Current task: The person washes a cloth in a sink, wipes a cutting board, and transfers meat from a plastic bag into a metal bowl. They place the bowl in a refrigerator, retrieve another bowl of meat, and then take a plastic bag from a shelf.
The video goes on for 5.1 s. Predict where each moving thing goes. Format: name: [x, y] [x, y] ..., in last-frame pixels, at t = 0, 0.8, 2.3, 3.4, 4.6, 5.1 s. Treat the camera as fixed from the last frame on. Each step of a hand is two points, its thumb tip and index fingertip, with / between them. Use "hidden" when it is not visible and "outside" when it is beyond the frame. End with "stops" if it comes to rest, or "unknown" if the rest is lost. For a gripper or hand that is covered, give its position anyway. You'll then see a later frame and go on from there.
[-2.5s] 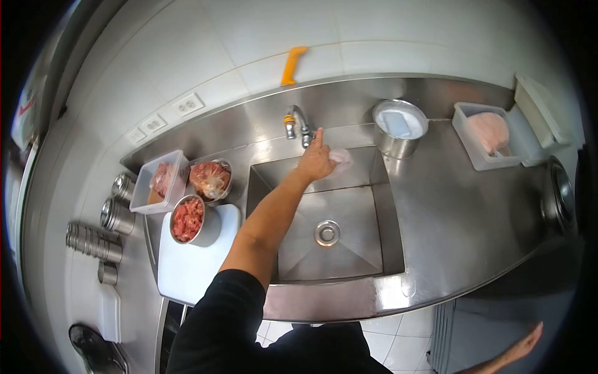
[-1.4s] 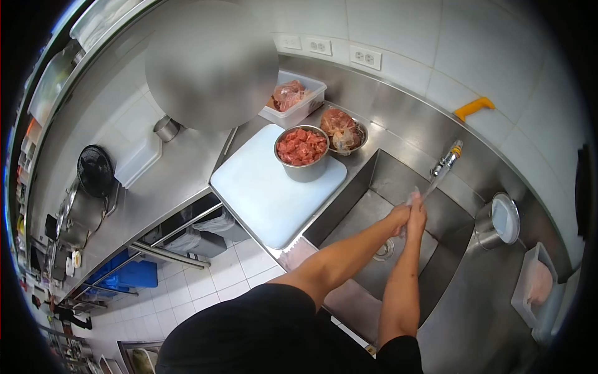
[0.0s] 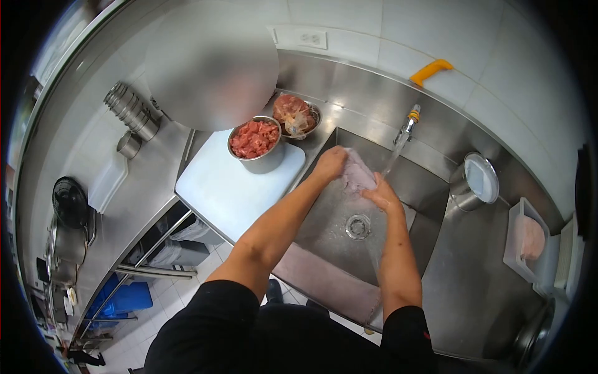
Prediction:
small pale pink cloth: [357, 174] [372, 197] [348, 191] [311, 223] hidden hidden
left hand: [346, 157]/[349, 156] [374, 211]/[374, 211] [355, 200]/[354, 200] [315, 242]/[308, 213] unknown
right hand: [363, 192]/[371, 174] [385, 207]/[372, 178] [380, 199]/[370, 171] [372, 259]/[382, 232] unknown

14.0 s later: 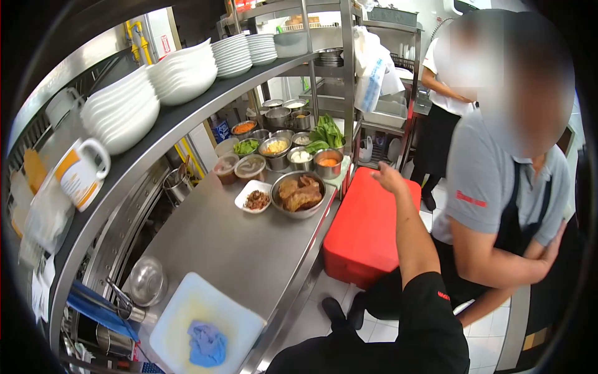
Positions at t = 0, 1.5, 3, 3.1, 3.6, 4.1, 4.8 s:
bunch of large white plastic bags: [376, 65] [392, 63] [400, 64] [398, 65] [403, 64] [410, 66] [401, 64]
small translucent plastic bag: [366, 97] [366, 97] [366, 97] [366, 97] [366, 97] [372, 85] [363, 85]
left hand: [250, 362]/[253, 362] [289, 209]/[286, 218] [286, 233]/[285, 239] [287, 233]/[285, 239] [353, 126]/[353, 126] [370, 80]/[366, 85] [349, 83]/[344, 85]
right hand: [370, 172]/[380, 162] [423, 56]/[425, 60] [437, 61]/[441, 57] [436, 59]/[441, 57] [441, 56]/[445, 51] [443, 49]/[447, 46] [440, 54]/[444, 50]

